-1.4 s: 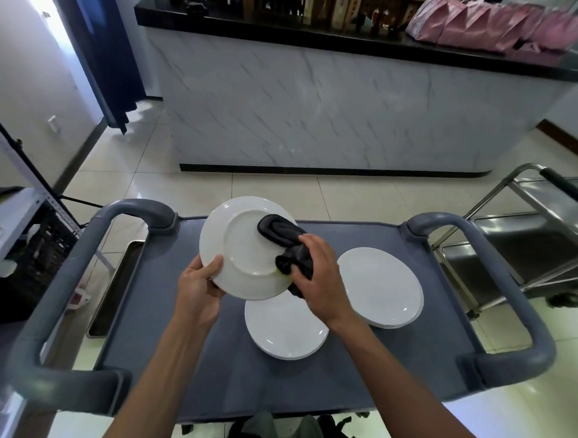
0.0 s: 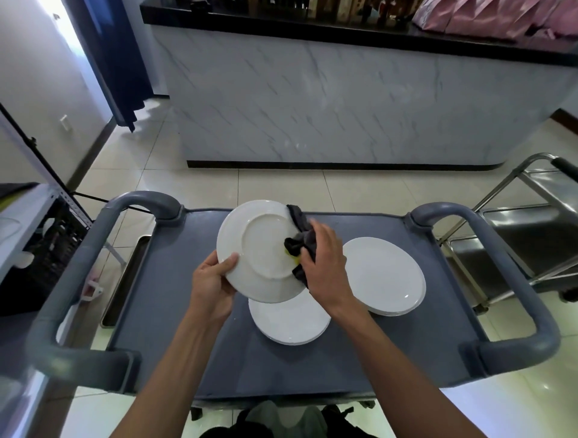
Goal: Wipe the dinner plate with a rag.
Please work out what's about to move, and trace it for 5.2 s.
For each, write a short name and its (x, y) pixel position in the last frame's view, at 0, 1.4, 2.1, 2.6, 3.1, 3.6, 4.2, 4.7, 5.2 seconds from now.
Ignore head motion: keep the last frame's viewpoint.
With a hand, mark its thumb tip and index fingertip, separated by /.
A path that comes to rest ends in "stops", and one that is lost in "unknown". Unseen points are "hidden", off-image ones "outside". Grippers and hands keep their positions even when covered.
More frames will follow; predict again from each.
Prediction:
dark gray and yellow rag: (302, 242) (389, 247) (478, 256) (477, 266) (458, 279) (437, 283) (325, 285) (281, 298) (280, 298)
white dinner plate: (266, 251) (329, 231) (385, 240) (387, 262) (385, 271) stops
left hand: (239, 257)/(240, 244) (321, 230)/(326, 221) (386, 261)/(406, 254) (388, 289)/(404, 282) (393, 306)/(395, 294) (387, 299)/(384, 302) (258, 311)/(259, 301) (259, 311)/(250, 309) (255, 310)/(257, 304)
right hand: (305, 249)/(312, 221) (395, 253)/(402, 225) (481, 260)/(490, 234) (481, 270)/(486, 246) (463, 283)/(466, 258) (442, 288)/(442, 262) (329, 292)/(322, 266) (289, 305)/(283, 282) (283, 310)/(285, 280)

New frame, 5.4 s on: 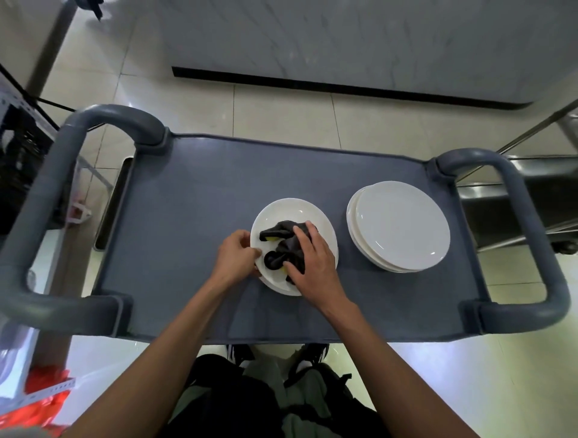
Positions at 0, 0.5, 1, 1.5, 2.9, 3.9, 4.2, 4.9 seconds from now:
dark gray and yellow rag: (285, 246) (282, 251) (296, 210) (353, 97) (428, 126) (401, 131) (426, 97) (390, 156)
white dinner plate: (294, 245) (292, 252) (306, 208) (364, 139) (406, 116) (420, 158) (406, 154) (400, 128)
left hand: (255, 253)/(258, 245) (258, 265)/(271, 248) (272, 232)/(285, 210) (317, 167)/(330, 140) (359, 167)/(371, 134) (373, 189)/(391, 158) (365, 190)/(370, 156) (361, 168)/(369, 136)
right hand: (287, 263)/(297, 228) (288, 263)/(288, 236) (303, 221)/(297, 193) (359, 116)/(346, 79) (436, 135)/(441, 108) (407, 140)/(403, 112) (433, 108)/(435, 78) (394, 176)/(390, 149)

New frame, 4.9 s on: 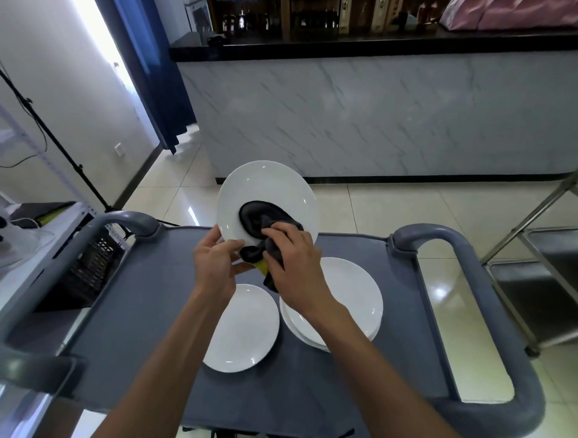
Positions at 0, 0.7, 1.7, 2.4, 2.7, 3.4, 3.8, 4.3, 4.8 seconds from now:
dark gray and yellow rag: (265, 235) (307, 212) (294, 216) (298, 229) (304, 234) (304, 254) (301, 271) (313, 273) (277, 263)
white dinner plate: (267, 213) (281, 228) (266, 240) (265, 249) (271, 247) (276, 257) (274, 263) (257, 253) (278, 274)
left hand: (244, 245)/(244, 220) (247, 253)/(252, 229) (231, 265)/(239, 240) (232, 268)/(237, 247) (233, 265)/(246, 258) (240, 258)/(266, 292) (255, 268)/(266, 273) (232, 255)/(236, 244) (252, 270)/(256, 257)
right hand: (268, 250)/(266, 229) (311, 222)/(311, 203) (294, 220)/(301, 185) (299, 234)/(308, 198) (309, 237)/(316, 206) (316, 248)/(313, 228) (305, 265)/(296, 251) (321, 272)/(312, 250) (283, 262)/(279, 231)

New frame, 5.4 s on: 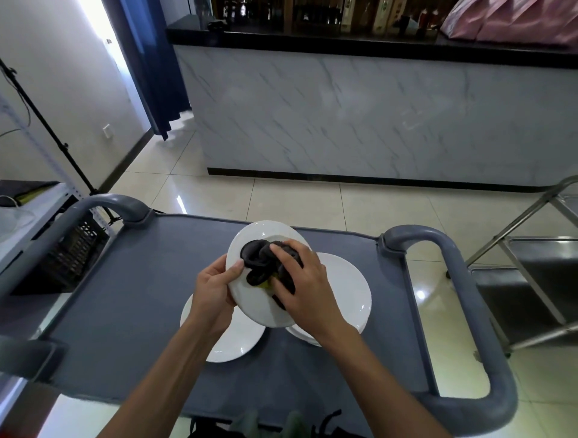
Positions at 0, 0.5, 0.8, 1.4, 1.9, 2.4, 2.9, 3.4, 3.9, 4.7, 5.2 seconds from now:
dark gray and yellow rag: (269, 266) (271, 239) (301, 233) (276, 254) (272, 259) (265, 232) (285, 230) (331, 253) (382, 271) (370, 306) (357, 309)
white dinner plate: (270, 274) (272, 282) (268, 266) (249, 225) (240, 227) (269, 256) (262, 259) (269, 241) (316, 257) (319, 290) (320, 290)
left hand: (242, 264)/(250, 254) (251, 270)/(257, 256) (234, 264)/(241, 249) (219, 234)/(220, 219) (205, 236)/(209, 222) (244, 250)/(248, 234) (231, 256)/(236, 238) (249, 238)/(254, 228) (311, 270)/(321, 264) (321, 327)/(331, 322) (318, 334)/(331, 325)
right hand: (274, 277)/(273, 246) (279, 242)/(275, 219) (306, 227)/(306, 207) (284, 256)/(285, 232) (282, 261)/(281, 236) (277, 231)/(270, 208) (294, 226)/(290, 204) (340, 246)/(337, 227) (394, 267)/(394, 245) (379, 303)/(381, 284) (365, 307)/(365, 288)

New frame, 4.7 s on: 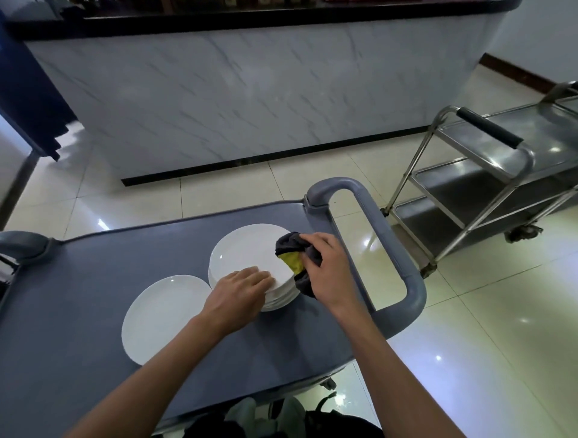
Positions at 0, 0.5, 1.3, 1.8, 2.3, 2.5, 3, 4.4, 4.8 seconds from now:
dark gray and yellow rag: (297, 258) (288, 265) (215, 269) (117, 306) (154, 313) (157, 314) (162, 302) (110, 268) (121, 268)
white dinner plate: (169, 321) (169, 321) (169, 321) (169, 321) (169, 319) (171, 319) (170, 315) (119, 251) (114, 251)
left hand: (261, 292)/(270, 285) (261, 300)/(271, 287) (184, 304)/(189, 298) (122, 335)/(123, 326) (123, 336)/(133, 322) (126, 336)/(132, 327) (133, 324)/(146, 313) (86, 283)/(91, 265) (80, 281)/(83, 264)
right hand: (304, 253)/(301, 236) (294, 261)/(291, 244) (222, 266)/(214, 246) (127, 303)/(117, 285) (155, 323)/(156, 297) (155, 335)/(156, 304) (162, 317)/(167, 293) (113, 292)/(120, 259) (129, 290)/(130, 257)

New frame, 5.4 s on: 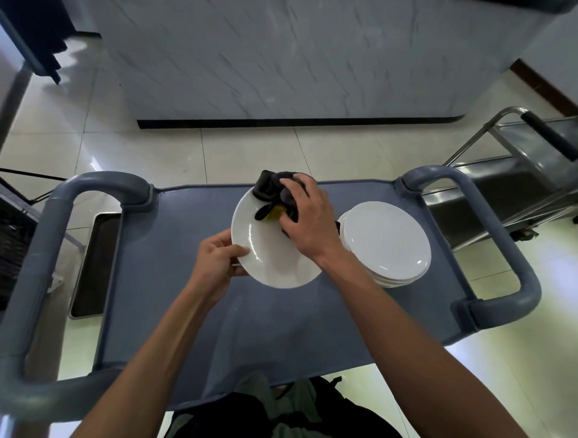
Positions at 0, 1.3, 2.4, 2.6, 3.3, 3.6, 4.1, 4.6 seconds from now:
dark gray and yellow rag: (277, 197) (289, 190) (286, 202) (289, 208) (312, 217) (329, 212) (352, 206) (363, 228)
white dinner plate: (281, 235) (272, 223) (278, 239) (279, 241) (297, 242) (317, 231) (353, 211) (364, 218)
left hand: (247, 253)/(255, 236) (237, 248)/(245, 228) (244, 257)/(250, 237) (242, 258)/(249, 238) (253, 257)/(260, 237) (263, 247)/(270, 233) (265, 227)/(289, 253) (291, 232)/(298, 229)
right hand: (283, 215)/(285, 182) (298, 209)/(299, 177) (294, 213)/(299, 179) (294, 218)/(301, 179) (311, 222)/(316, 186) (329, 217)/(335, 185) (356, 206)/(366, 176) (364, 222)/(370, 200)

